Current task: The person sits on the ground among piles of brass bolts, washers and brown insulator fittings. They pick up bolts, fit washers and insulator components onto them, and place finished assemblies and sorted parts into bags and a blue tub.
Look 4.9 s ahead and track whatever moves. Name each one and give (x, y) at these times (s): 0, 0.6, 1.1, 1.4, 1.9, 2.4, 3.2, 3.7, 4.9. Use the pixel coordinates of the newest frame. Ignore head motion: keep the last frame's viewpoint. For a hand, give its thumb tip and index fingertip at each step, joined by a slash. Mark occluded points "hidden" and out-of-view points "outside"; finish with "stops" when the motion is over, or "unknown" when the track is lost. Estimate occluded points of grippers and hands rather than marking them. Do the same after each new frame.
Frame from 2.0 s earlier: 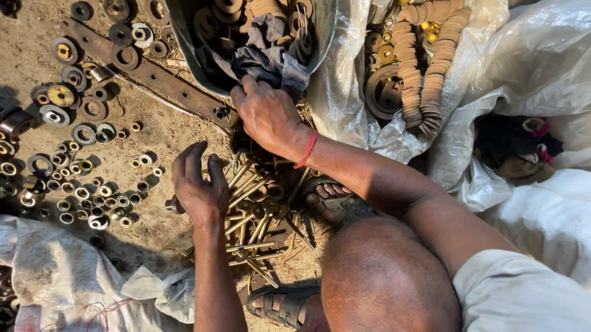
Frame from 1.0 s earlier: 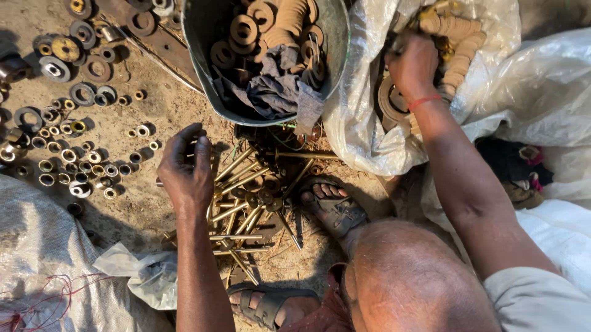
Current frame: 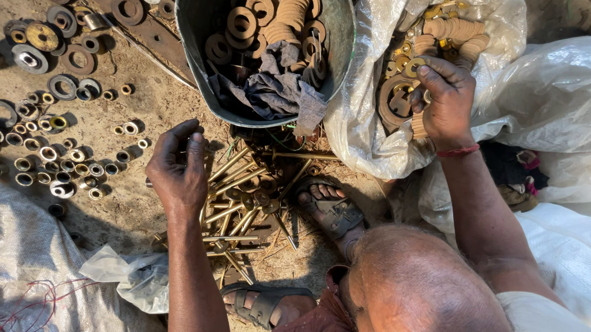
long string of brown washers: (452, 32) (425, 73) (461, 63) (461, 63) (429, 90) (380, 128) stops
short bundle of brown washers: (286, 20) (286, 20) (286, 20) (286, 20) (286, 20) (286, 20) (286, 20) (286, 20) (307, 76)
left hand: (198, 136)/(195, 125) (197, 136)/(195, 125) (202, 136)/(197, 125) (200, 132)/(196, 119) (194, 139)/(190, 128) (225, 115)/(200, 100) (239, 119)/(219, 106) (239, 122)/(224, 115) (242, 120)/(226, 110)
right hand: (422, 69)/(421, 60) (462, 54)/(463, 51) (397, 52)/(402, 50) (388, 62)/(403, 55) (435, 55)/(432, 53) (306, 70)/(312, 41) outside (245, 49)/(246, 28) (257, 50)/(258, 40)

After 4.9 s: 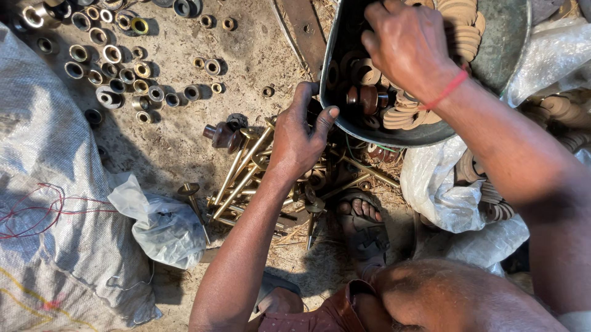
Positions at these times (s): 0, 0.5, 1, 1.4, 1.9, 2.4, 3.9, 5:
dark metal tub: (425, 66) (418, 62) (423, 51) (423, 51) (429, 56) (419, 58) (423, 53) (421, 52)
handful of metal washers: hidden hidden (374, 91) (361, 126) (343, 129) (334, 135) (351, 123) (363, 104)
left hand: (336, 110)/(321, 91) (341, 108)/(321, 87) (362, 102)/(362, 82) (349, 95)/(380, 93) (344, 101)/(352, 132) (335, 96)/(344, 129) (352, 89)/(357, 106) (347, 78)/(376, 86)
right hand: (375, 41)/(382, 32) (405, 7)/(409, 0) (423, 59)/(419, 32) (377, 135)/(385, 91) (420, 16)/(418, 8) (409, 22)/(415, 9) (415, 21)/(406, 6) (382, 73)/(396, 54)

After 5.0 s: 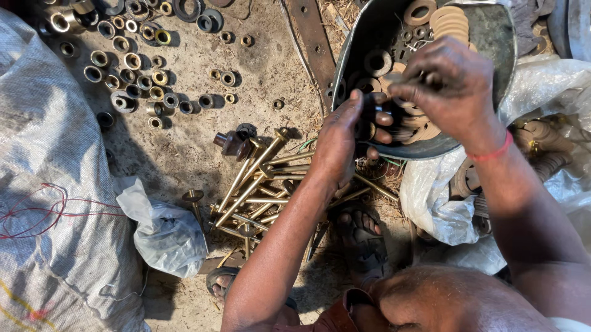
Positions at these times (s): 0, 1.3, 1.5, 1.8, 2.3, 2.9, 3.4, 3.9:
handful of metal washers: (368, 120) (365, 162) (363, 165) (364, 162) (369, 149) (371, 127) (362, 126) (361, 127)
left hand: (354, 96)/(380, 105) (400, 159)/(385, 159) (396, 165)/(383, 162) (400, 161)/(383, 160) (401, 142)/(386, 150) (369, 100)/(382, 99) (392, 115)/(387, 127) (391, 113)/(386, 129)

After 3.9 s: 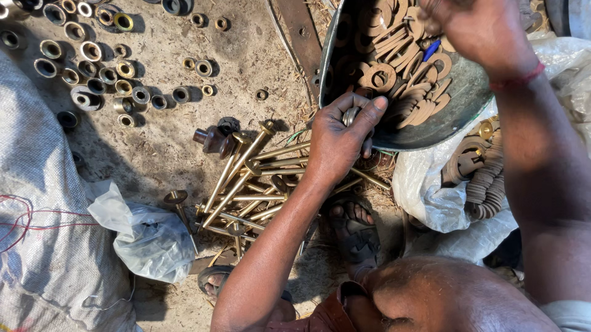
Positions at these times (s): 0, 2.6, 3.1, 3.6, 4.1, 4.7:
handful of metal washers: (351, 116) (356, 123) (357, 122) (358, 122) (359, 123) (360, 126)
silver metal bushing: hidden hidden hidden (435, 25) (219, 50) (219, 50)
left hand: (382, 101)/(377, 118) (385, 109)/(376, 122) (387, 108)/(378, 123) (385, 109)/(378, 125) (387, 111)/(377, 115) (388, 116)/(377, 125)
right hand: (421, 15)/(424, 16) outside/(441, 15) (430, 27)/(422, 10) (448, 31)/(453, 20) (400, 5)/(384, 12) (414, 43)/(425, 18)

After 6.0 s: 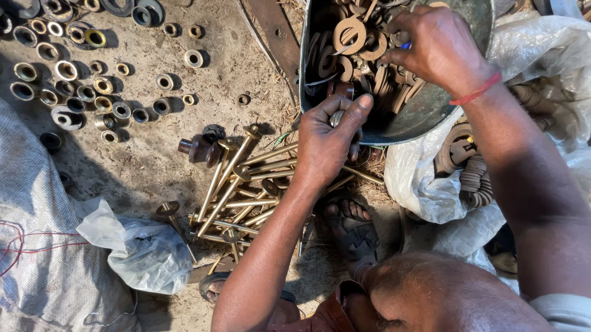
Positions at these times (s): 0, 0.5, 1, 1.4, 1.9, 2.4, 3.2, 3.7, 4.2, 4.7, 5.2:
handful of metal washers: (339, 120) (335, 119) (338, 126) (338, 129) (335, 121) (335, 120) (340, 132) (341, 135) (334, 117) stops
left hand: (364, 99)/(361, 122) (357, 95)/(360, 119) (352, 92)/(361, 106) (336, 82)/(356, 97) (356, 95)/(356, 116) (355, 94)/(355, 117) (347, 88)/(359, 109) (336, 83)/(359, 101) (362, 104)/(361, 113) (360, 100)/(357, 113) (359, 98)/(357, 112)
right hand: (392, 54)/(396, 29) (406, 33)/(403, 17) (403, 31)/(407, 18) (416, 57)/(396, 46) (402, 80)/(408, 49) (420, 24)/(424, 6) (400, 71)/(409, 47) (405, 81)/(391, 65) (415, 101)/(422, 64) (409, 63)/(403, 51) (415, 80)/(416, 60)

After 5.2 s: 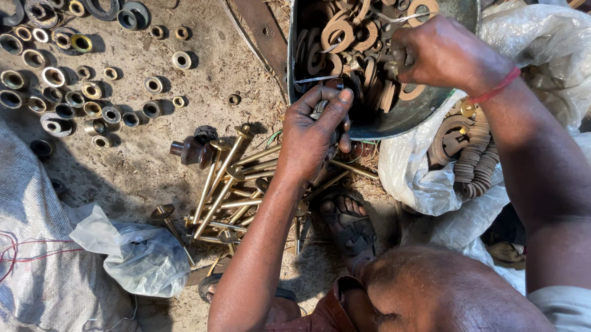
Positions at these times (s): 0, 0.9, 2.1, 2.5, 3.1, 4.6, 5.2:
handful of metal washers: (322, 113) (327, 136) (321, 143) (322, 141) (324, 129) (321, 140) (320, 137)
short bundle of brown washers: (380, 89) (385, 73) (398, 19) (408, 20) (408, 20) hidden (402, 31)
left hand: (348, 93)/(347, 108) (336, 96)/(341, 111) (328, 101)/(331, 116) (331, 101)/(332, 114) (316, 87)/(341, 95) (329, 117)/(335, 112) (327, 117)/(332, 114)
right hand: (405, 74)/(406, 54) (378, 97)/(379, 62) (411, 19)/(418, 17) (387, 79)/(394, 62) (382, 76)/(371, 57) unknown

